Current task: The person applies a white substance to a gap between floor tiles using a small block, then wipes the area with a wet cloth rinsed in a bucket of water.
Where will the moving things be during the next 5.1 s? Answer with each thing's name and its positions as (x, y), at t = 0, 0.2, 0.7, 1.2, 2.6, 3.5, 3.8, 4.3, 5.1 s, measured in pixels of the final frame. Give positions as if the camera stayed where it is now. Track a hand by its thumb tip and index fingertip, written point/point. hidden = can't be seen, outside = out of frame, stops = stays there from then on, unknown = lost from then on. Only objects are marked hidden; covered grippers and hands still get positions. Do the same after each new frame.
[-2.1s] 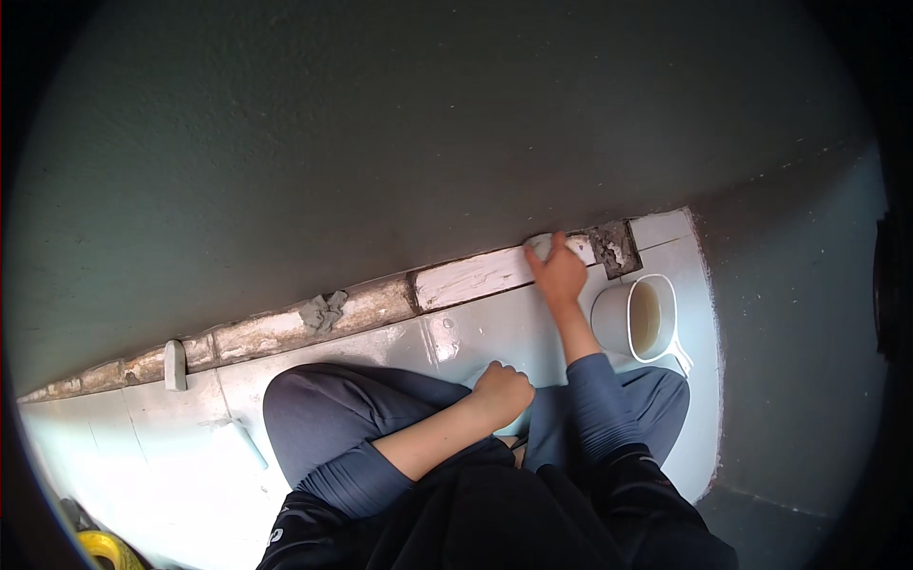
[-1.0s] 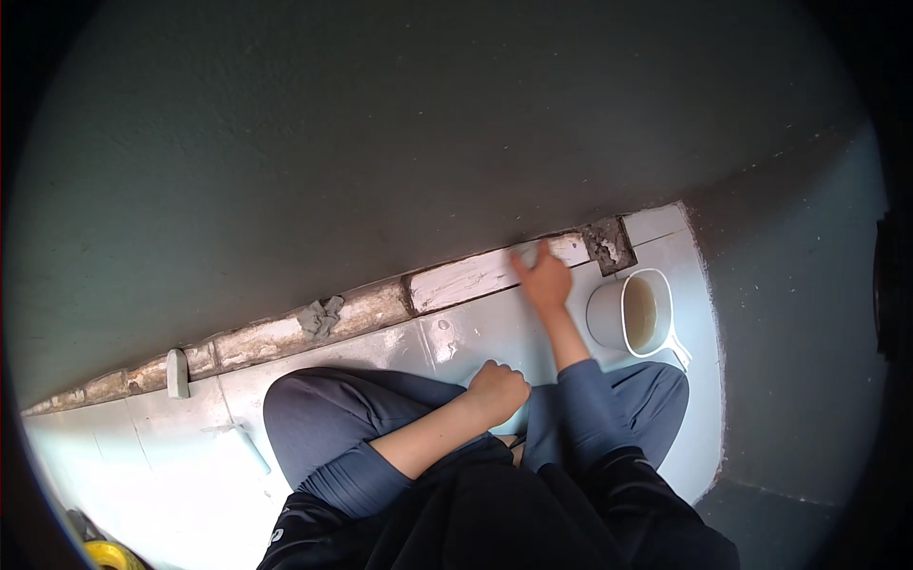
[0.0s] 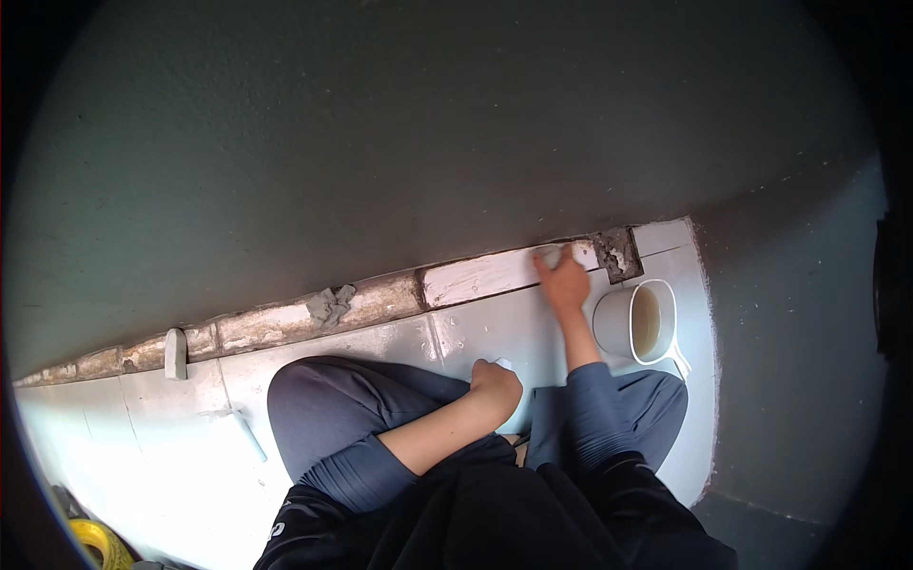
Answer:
gray sandpaper sheet: (549, 256) (463, 275) (442, 280) (453, 274) (555, 264) (547, 285) (537, 285) (550, 270) (578, 244)
left hand: (500, 397)/(498, 396) (491, 400)/(491, 400) (489, 407)/(491, 401) (492, 407)/(493, 404) (503, 387)/(492, 380) (536, 291)/(541, 291) (539, 281)/(528, 275) (542, 283)/(553, 257) (569, 264)/(580, 250)
right hand: (532, 258)/(558, 253) (460, 277)/(489, 258) (441, 281)/(469, 260) (454, 278)/(481, 260) (538, 268)/(563, 255) (553, 315)/(569, 282) (539, 351)/(560, 298) (516, 386)/(515, 346) (493, 405)/(487, 375)

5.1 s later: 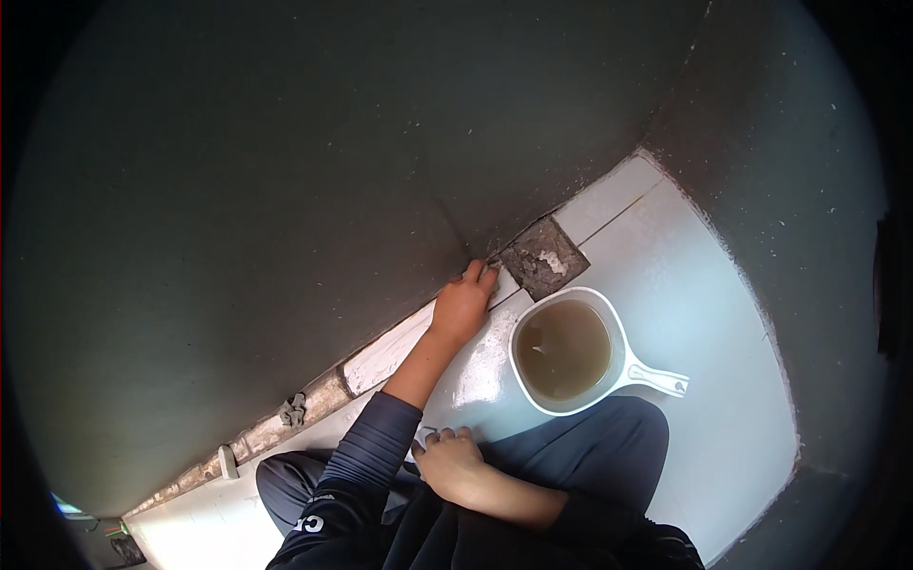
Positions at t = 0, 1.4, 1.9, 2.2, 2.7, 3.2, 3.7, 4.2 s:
gray sandpaper sheet: (489, 271) (511, 270) (514, 257) (513, 257) (509, 254) (512, 261) (463, 295) (453, 311)
left hand: (488, 298)/(494, 277) (506, 293)/(510, 259) (502, 291)/(516, 260) (505, 291)/(519, 260) (507, 284)/(516, 255) (510, 290)/(520, 260) (459, 320)/(472, 287) (463, 328)/(457, 301)

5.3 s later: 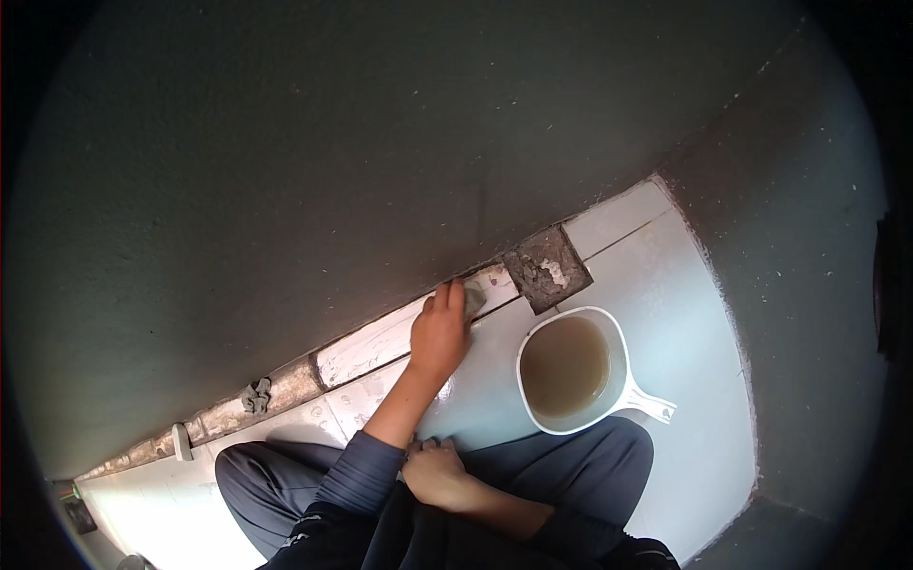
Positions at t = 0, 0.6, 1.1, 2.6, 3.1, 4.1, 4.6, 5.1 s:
white sanding block: hidden (426, 314) (401, 364) (559, 361) (564, 355) (581, 324) (426, 387) (423, 392)
gray sandpaper sheet: (471, 298) (415, 329) (381, 391) (446, 412) (435, 399) (392, 406) (387, 393) (404, 410)
left hand: (467, 317)/(457, 282) (424, 342)/(403, 313) (380, 389)/(382, 354) (441, 418)/(443, 417) (430, 409)/(430, 407) (407, 415)/(395, 403) (387, 391)/(385, 384) (401, 405)/(394, 395)
right hand: (415, 472)/(415, 461) (429, 438)/(437, 417) (391, 403)/(398, 361) (561, 371)/(584, 336) (555, 368)/(586, 335) (583, 336)/(605, 299) (422, 406)/(440, 350) (419, 395)/(427, 355)

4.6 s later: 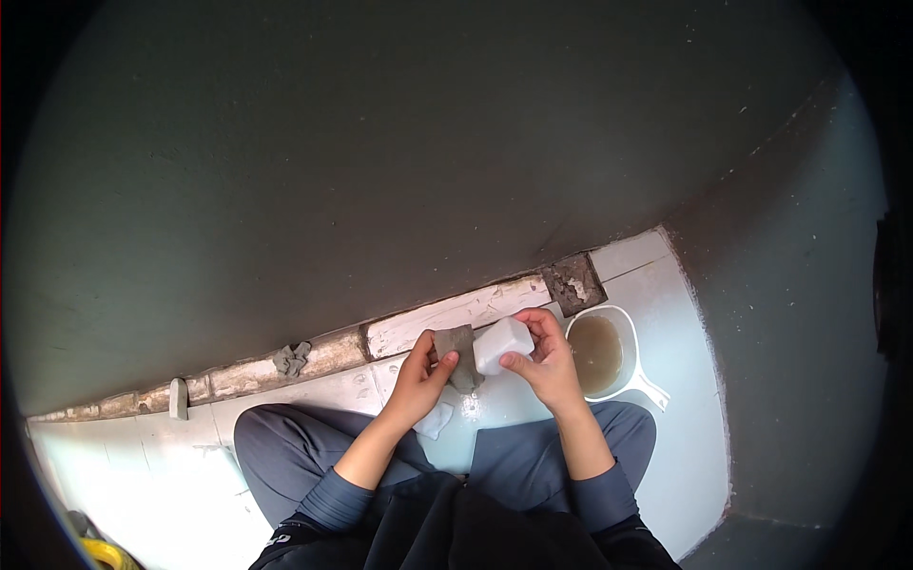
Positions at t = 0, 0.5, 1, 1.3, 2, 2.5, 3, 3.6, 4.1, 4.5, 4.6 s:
white sanding block: (502, 345) (492, 353) (461, 340) (453, 334) (470, 312) hidden hidden hidden hidden hidden hidden
gray sandpaper sheet: (455, 355) (467, 372) (483, 380) (483, 360) (477, 331) (499, 317) (521, 291) (529, 285) (524, 284) (535, 280) (528, 282)
left hand: (458, 352)/(453, 348) (467, 366)/(458, 360) (461, 360)/(448, 346) (454, 352)/(434, 343) (466, 375)/(476, 342) (500, 401)/(514, 364) (483, 444)/(496, 427) stops
right hand: (500, 359)/(516, 317) (493, 353)/(497, 324) (492, 355)/(483, 342) (491, 365)/(500, 353) (489, 346)/(494, 327) (500, 332)/(517, 311) (515, 302)/(527, 271) (519, 299)/(542, 275) (520, 297)/(538, 276) (533, 297)/(551, 277) (528, 296)/(543, 278)

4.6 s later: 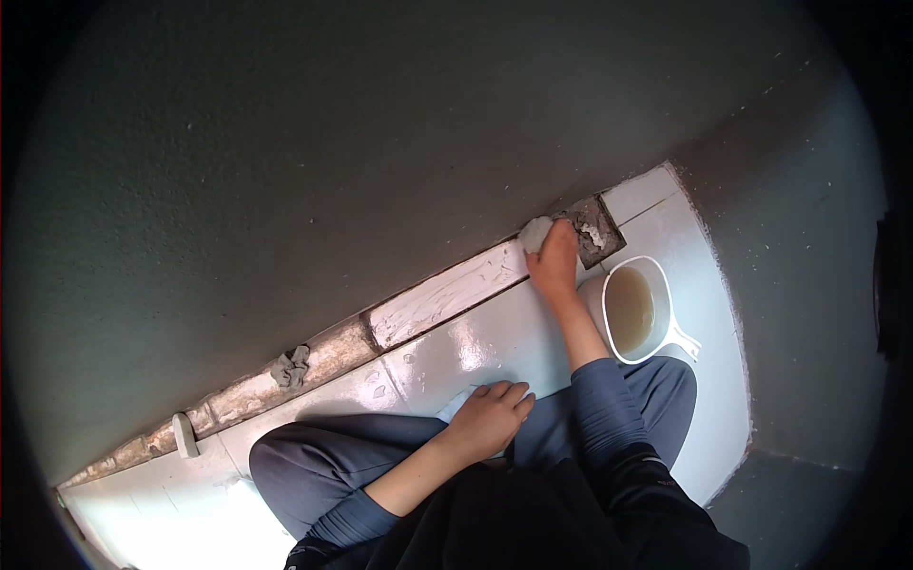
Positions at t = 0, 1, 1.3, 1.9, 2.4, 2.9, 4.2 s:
gray sandpaper sheet: (535, 234) (535, 234) (534, 234) (541, 232) (552, 226) (541, 229) (557, 222)
right hand: (536, 249)/(552, 227) (529, 253)/(545, 230) (531, 252)/(546, 232) (544, 244)/(558, 223) (549, 240)/(564, 217) (546, 241)/(559, 218) (554, 240)/(570, 215)

